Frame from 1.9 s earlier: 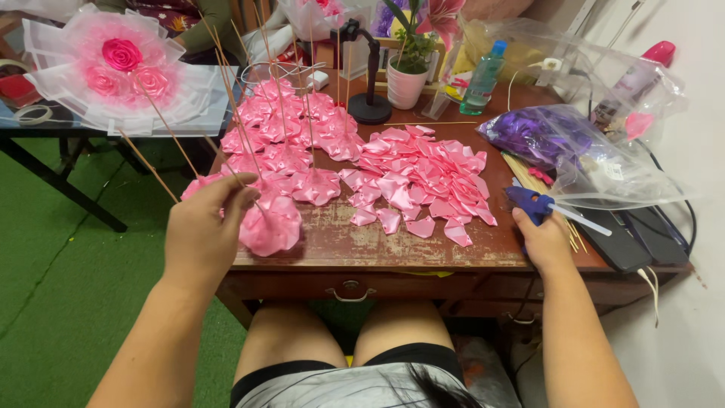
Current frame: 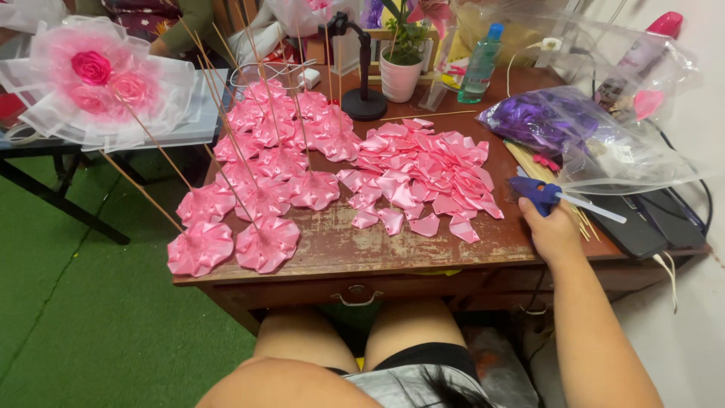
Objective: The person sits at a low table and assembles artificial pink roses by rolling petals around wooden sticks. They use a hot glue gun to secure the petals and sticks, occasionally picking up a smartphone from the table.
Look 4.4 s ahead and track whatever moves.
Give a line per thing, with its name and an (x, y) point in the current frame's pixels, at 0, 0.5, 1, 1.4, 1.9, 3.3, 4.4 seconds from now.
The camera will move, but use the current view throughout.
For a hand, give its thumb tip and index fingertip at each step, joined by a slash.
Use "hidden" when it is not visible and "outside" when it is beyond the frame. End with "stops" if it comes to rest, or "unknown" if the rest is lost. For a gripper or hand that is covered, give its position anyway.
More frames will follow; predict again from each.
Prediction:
right hand: (520, 199)/(535, 193) (520, 201)/(534, 196) (518, 202)/(530, 198) stops

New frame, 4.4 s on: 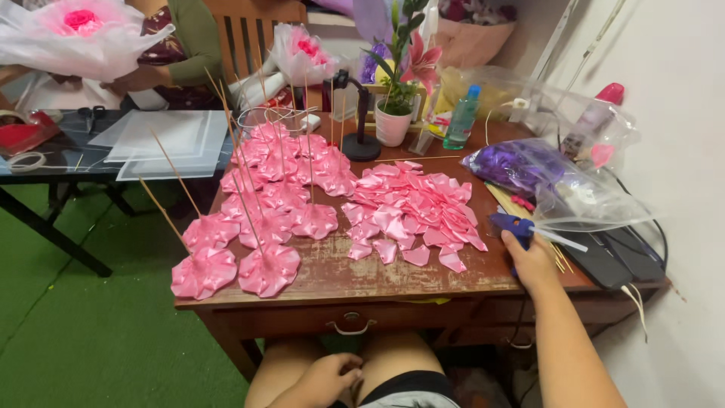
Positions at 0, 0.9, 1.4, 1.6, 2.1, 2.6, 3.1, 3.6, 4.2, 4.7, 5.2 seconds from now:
right hand: (505, 231)/(511, 233) (505, 234)/(513, 232) (504, 233)/(514, 231) (503, 233)/(512, 231) (504, 233)/(513, 231) (503, 234)/(511, 231) (502, 232)/(512, 232) (523, 237)/(547, 239) (443, 280)/(445, 286) (465, 269)/(451, 265) (391, 240)/(395, 227)

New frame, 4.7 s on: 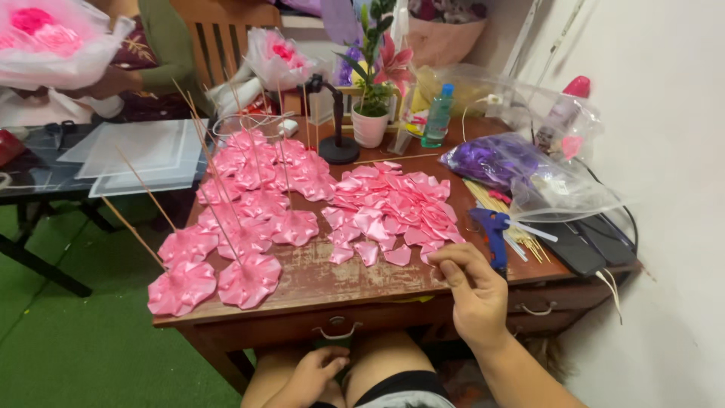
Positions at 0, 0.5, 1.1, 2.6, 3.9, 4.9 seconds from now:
bunch of pink satin roses on sticks: (256, 181) (256, 181) (256, 181) (254, 173) (254, 160) (250, 163)
right hand: (444, 263)/(431, 259) (372, 237)/(376, 223) (311, 177)/(318, 166) (272, 207)/(294, 138) (279, 185)/(300, 125) (304, 208)/(301, 200)

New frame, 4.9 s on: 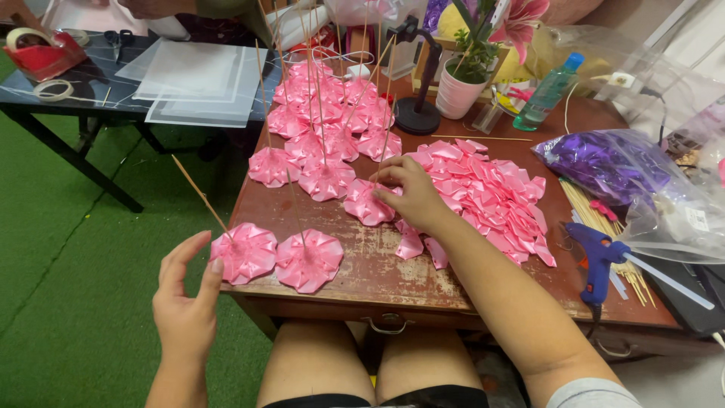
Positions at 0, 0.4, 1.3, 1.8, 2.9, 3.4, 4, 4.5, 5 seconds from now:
pink satin rose on a stick: (308, 261) (308, 261) (308, 261) (308, 261) (308, 261) (308, 261) (329, 241) (332, 228) (332, 228)
pink satin rose on a stick: (244, 253) (244, 253) (243, 256) (243, 254) (276, 213) stops
pink satin rose on a stick: (369, 202) (369, 202) (376, 174) stops
left hand: (216, 263)/(206, 238) (214, 259)/(208, 239) (240, 251)/(239, 234) (238, 253)/(235, 244) (275, 207)/(271, 196) (276, 225)/(275, 204) (332, 203)/(334, 199) (338, 188)/(325, 169) (415, 258)/(413, 244)
right hand: (373, 190)/(370, 179) (373, 191)/(371, 184) (383, 161)/(384, 147) (331, 231)/(329, 227) (312, 252)/(312, 240) (321, 245)/(323, 243) (459, 339)/(452, 354) outside (486, 306)/(485, 326)

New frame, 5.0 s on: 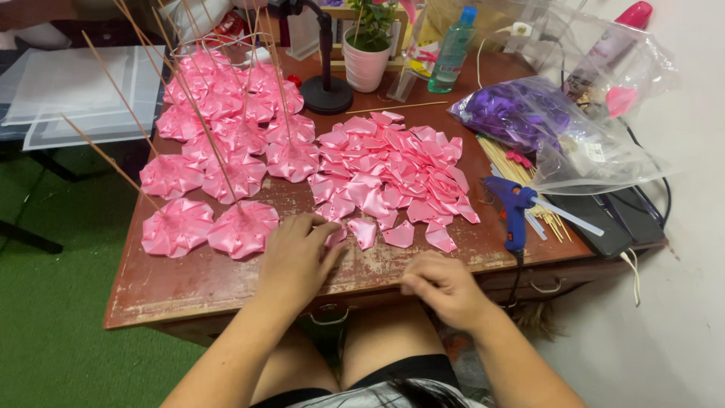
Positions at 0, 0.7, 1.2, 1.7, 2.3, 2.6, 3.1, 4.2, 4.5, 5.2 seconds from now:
pink satin petal: (362, 232) (362, 232) (362, 232) (362, 232) (362, 232) (362, 232) (362, 232) (339, 233) (329, 251) (336, 245)
left hand: (339, 242)/(336, 228) (339, 245)/(338, 236) (339, 244)/(338, 237) (327, 235)/(328, 237) (327, 238)/(333, 238) (328, 241)/(335, 239) (329, 239)/(333, 237) (337, 257)/(330, 208) (334, 259)/(336, 235) (323, 246)/(326, 227)
right hand: (408, 276)/(412, 294) (398, 252)/(396, 245) (397, 251)/(399, 250) (401, 253)/(400, 251) (410, 256)/(394, 246) (409, 260)/(389, 246) (426, 184)/(421, 171) (347, 247)/(345, 245) (341, 257)/(340, 258) (348, 257)/(348, 252)

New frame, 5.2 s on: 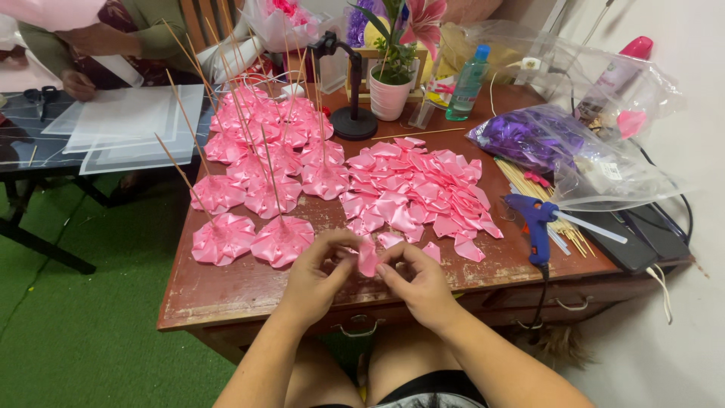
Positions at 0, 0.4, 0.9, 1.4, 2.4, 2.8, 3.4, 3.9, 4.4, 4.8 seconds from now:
blue hot glue gun: (537, 215) (537, 215) (537, 215) (537, 215) (537, 215) (537, 215) (534, 220) (500, 264) (430, 249) (426, 251)
pink satin petal: (367, 258) (362, 249) (356, 239) (366, 249) hidden hidden hidden hidden hidden hidden
pink satin petal: (431, 252) (428, 258) (426, 265) (429, 267) (414, 299) (420, 302) (384, 245) (377, 230) stops
left hand: (356, 258)/(360, 240) (359, 264)/(359, 241) (355, 244)/(349, 214) (373, 259)/(378, 233) (407, 280)/(419, 268) (415, 289)/(421, 266) (374, 244)/(369, 223) (368, 234)/(365, 217) stops
right hand: (379, 270)/(378, 265) (396, 267)/(392, 257) (425, 288)/(418, 275) (428, 290)/(418, 276) (435, 297)/(428, 301) (432, 293)/(426, 291) (516, 237)/(545, 225) (475, 270)/(483, 268) (406, 257)/(416, 264) (406, 257)/(418, 266)

